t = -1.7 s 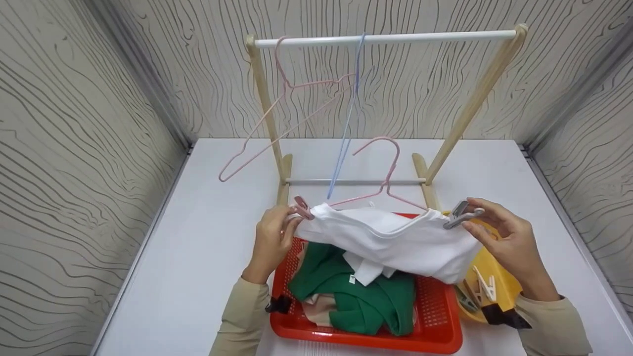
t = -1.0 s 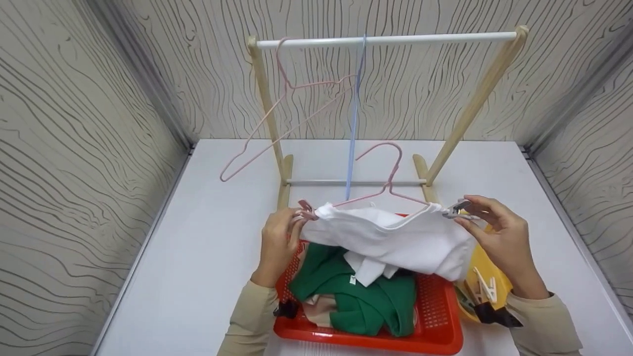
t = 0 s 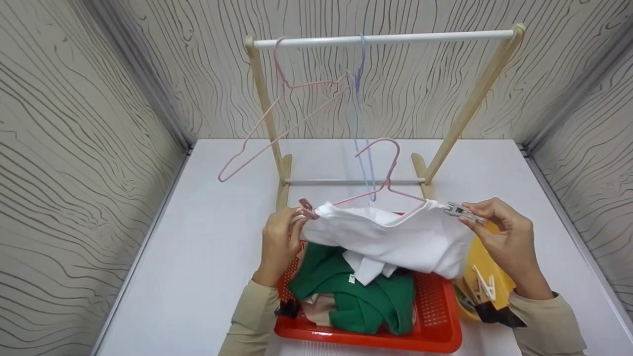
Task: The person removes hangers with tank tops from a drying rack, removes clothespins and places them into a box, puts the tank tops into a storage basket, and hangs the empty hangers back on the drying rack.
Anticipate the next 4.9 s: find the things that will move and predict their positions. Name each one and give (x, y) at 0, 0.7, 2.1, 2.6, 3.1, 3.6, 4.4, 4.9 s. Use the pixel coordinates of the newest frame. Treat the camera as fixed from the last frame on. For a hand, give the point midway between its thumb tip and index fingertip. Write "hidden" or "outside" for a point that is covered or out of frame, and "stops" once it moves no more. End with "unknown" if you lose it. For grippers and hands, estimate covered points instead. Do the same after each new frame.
gray clothespin: (462, 212) (472, 218) (489, 227) (483, 234) (484, 243) (482, 250) (474, 257) (474, 257)
right hand: (471, 227) (483, 231) (497, 235) (487, 239) (488, 249) (490, 259) (490, 264) (490, 256)

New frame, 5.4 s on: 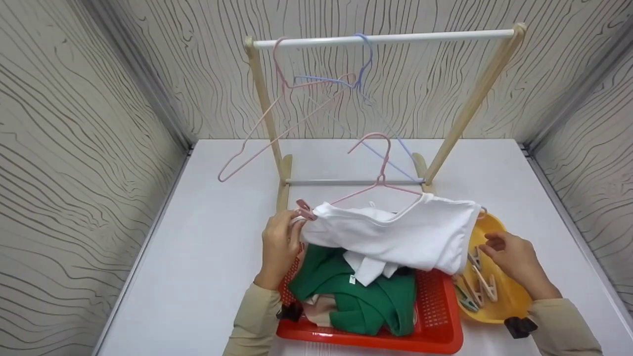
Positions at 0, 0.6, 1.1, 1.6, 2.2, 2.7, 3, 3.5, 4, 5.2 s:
white tank top: (390, 237) (390, 238) (390, 237) (389, 238) (389, 238) (389, 238) (383, 238) (394, 232) (404, 226) (405, 238)
right hand: (490, 252) (484, 249) (469, 247) (449, 245) (422, 245) (404, 246) (393, 246) (380, 245) (357, 240) (324, 223)

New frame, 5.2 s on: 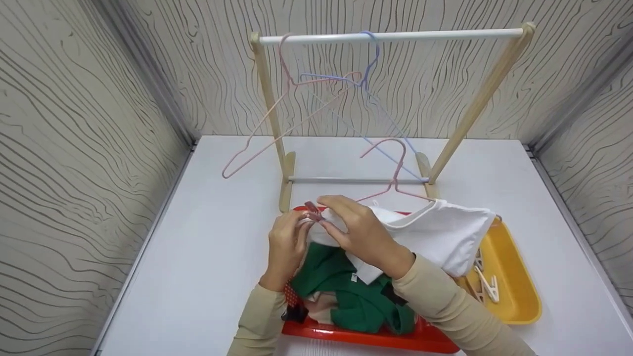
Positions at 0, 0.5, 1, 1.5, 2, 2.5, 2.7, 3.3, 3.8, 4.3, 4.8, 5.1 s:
white tank top: (408, 237) (415, 242) (414, 242) (414, 242) (415, 243) (415, 242) (415, 242) (410, 242) (408, 235) (388, 232) stops
pink wire hanger: (394, 192) (402, 198) (403, 201) (404, 201) (403, 201) (401, 200) (402, 200) (399, 197) (391, 193) (386, 188) (379, 183) (377, 183)
dusty pink clothespin: (313, 211) (318, 212) (319, 214) (321, 216) (321, 219) (321, 221) (321, 222) (325, 231) (349, 239) (394, 243) (450, 244) (483, 246)
left hand: (320, 226) (324, 228) (325, 228) (325, 228) (326, 229) (325, 228) (325, 228) (323, 227) (317, 225) (313, 224) (308, 222) (308, 222)
right hand: (326, 221) (321, 222) (321, 224) (321, 226) (322, 228) (323, 229) (324, 230) (329, 238) (353, 248) (397, 253) (452, 253) (486, 254)

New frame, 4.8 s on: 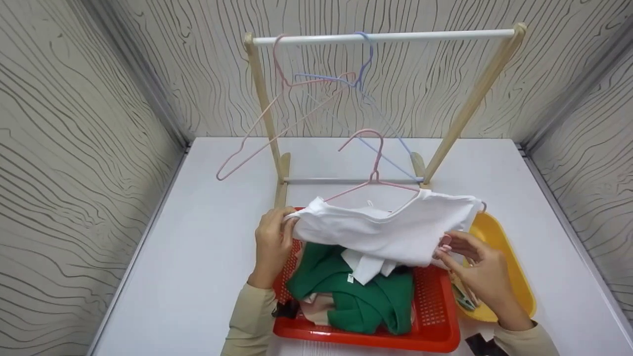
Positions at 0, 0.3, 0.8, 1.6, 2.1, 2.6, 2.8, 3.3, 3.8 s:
white tank top: (386, 232) (385, 233) (386, 234) (387, 235) (387, 237) (388, 241) (387, 243) stops
pink wire hanger: (374, 184) (372, 183) (375, 185) (375, 187) (375, 189) (380, 197) (382, 200) (383, 204) (364, 211)
dusty pink clothespin: (445, 243) (477, 245) (472, 253) (469, 258) (466, 265) stops
left hand: (304, 223) (303, 223) (304, 224) (304, 225) (305, 226) (306, 228) (307, 229) (309, 229) (318, 227)
right hand: (447, 253) (481, 253) (476, 259) (480, 263) (502, 238) (487, 231) (475, 236) (466, 244) (454, 246)

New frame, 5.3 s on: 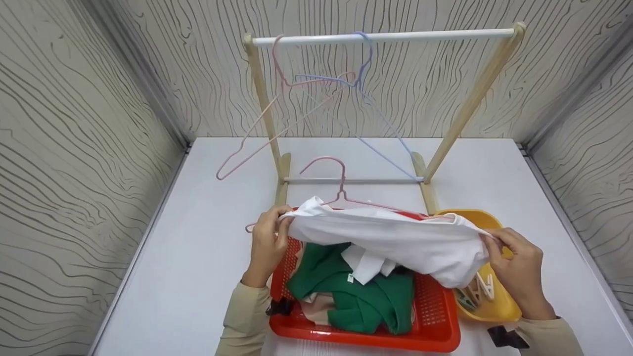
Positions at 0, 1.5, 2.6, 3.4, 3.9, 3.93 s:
white tank top: (388, 242) (380, 250) (382, 267) stops
pink wire hanger: (342, 203) (341, 197) (358, 215) (361, 215) stops
left hand: (299, 224) (298, 221) (313, 230) (315, 230) stops
right hand: (490, 243) (425, 297) (376, 324) (402, 293) (442, 253) (443, 252)

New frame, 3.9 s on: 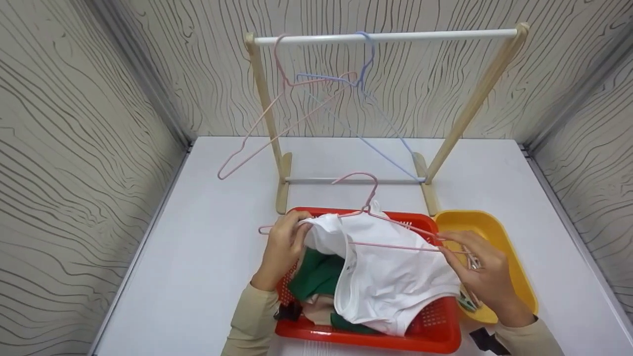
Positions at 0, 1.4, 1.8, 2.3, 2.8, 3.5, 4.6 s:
pink wire hanger: (366, 217) (375, 216) (388, 216) (406, 218) (404, 220) (390, 223) (425, 221)
left hand: (319, 230) (318, 230) (316, 228) (308, 225) (315, 229) (317, 228) (291, 225)
right hand: (444, 253) (467, 255) (482, 257) (502, 261) (501, 265) (477, 269) (524, 269)

